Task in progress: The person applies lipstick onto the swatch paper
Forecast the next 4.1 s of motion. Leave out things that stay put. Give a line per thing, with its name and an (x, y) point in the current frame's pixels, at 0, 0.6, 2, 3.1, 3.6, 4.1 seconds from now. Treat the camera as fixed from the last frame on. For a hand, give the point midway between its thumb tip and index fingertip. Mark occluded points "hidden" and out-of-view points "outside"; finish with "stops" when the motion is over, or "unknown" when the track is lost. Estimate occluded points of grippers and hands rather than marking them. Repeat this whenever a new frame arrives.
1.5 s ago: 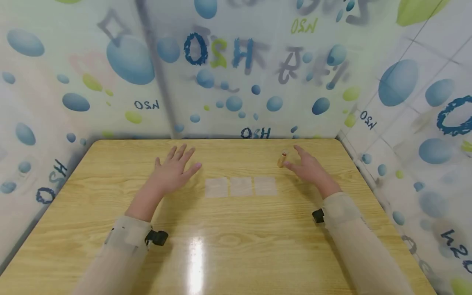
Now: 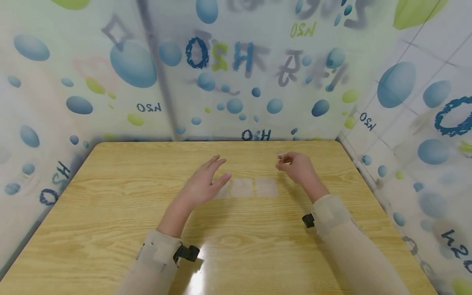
rose-gold tube of red lipstick: (284, 160) (257, 172) (247, 187) (260, 177) stops
clear plastic lipstick cap: (280, 156) (252, 169) (231, 183) (189, 177) (186, 182) (186, 185)
left hand: (224, 167) (240, 172) (232, 186) (192, 178) (186, 183) (185, 184)
right hand: (274, 164) (248, 175) (238, 189) (253, 179) stops

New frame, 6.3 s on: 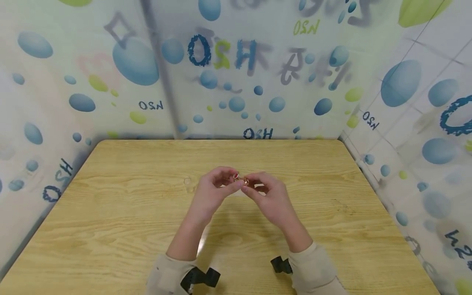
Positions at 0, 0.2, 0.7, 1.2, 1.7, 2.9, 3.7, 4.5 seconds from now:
rose-gold tube of red lipstick: (245, 181) (245, 181) (244, 182) (243, 182) (243, 181) (249, 180) (253, 177) (278, 175)
left hand: (237, 178) (237, 179) (237, 178) (238, 179) (238, 179) (241, 177) (244, 175) (253, 184)
right hand: (239, 183) (237, 184) (237, 183) (238, 182) (238, 182) (242, 181) (248, 179) (271, 174)

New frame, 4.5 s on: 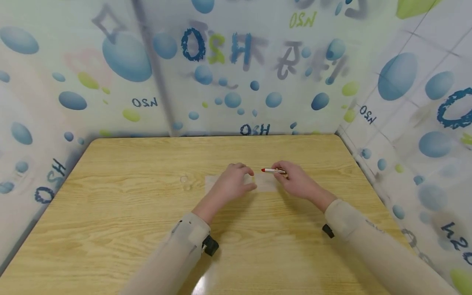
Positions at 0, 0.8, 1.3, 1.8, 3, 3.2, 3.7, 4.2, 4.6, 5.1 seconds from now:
right hand: (268, 171) (268, 174) (267, 173) (267, 174) (267, 175) (267, 175) (267, 176) (268, 179) stops

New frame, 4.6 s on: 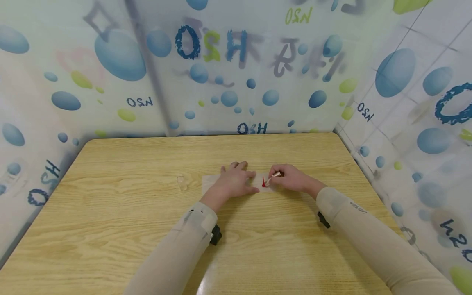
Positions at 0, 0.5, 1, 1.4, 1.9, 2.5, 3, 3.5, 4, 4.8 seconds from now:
rose-gold tube of red lipstick: (273, 178) (273, 178) (273, 173) (273, 172) (273, 162) (255, 167) (247, 173) (247, 173) (246, 176) (245, 179)
right hand: (265, 181) (265, 181) (265, 176) (265, 174) (264, 164) (247, 169) (239, 176) (238, 177) (238, 181) (238, 184)

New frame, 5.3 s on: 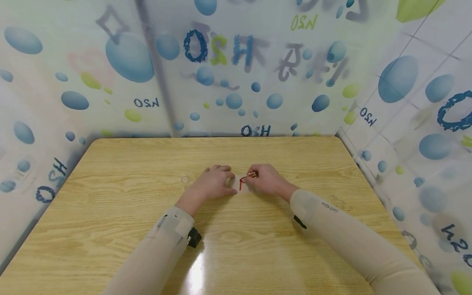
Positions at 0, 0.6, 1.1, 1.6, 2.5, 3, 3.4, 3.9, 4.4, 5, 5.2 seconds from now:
rose-gold tube of red lipstick: (250, 175) (249, 176) (249, 173) (246, 168) (233, 172) (227, 174) stops
right hand: (242, 179) (242, 179) (241, 176) (238, 171) (226, 175) (219, 177) (216, 180) stops

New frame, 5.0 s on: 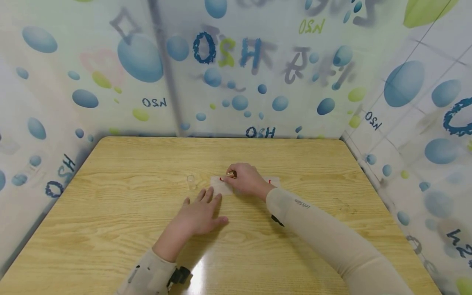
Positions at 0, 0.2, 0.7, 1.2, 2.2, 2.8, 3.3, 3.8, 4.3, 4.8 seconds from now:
rose-gold tube of red lipstick: (229, 175) (229, 175) (229, 180) (228, 184) (228, 177) (227, 172) (235, 173) (241, 178) (245, 187) (246, 186)
right hand: (221, 179) (221, 179) (221, 184) (220, 189) (221, 182) (218, 174) (224, 172) (236, 179) (239, 189) (242, 191)

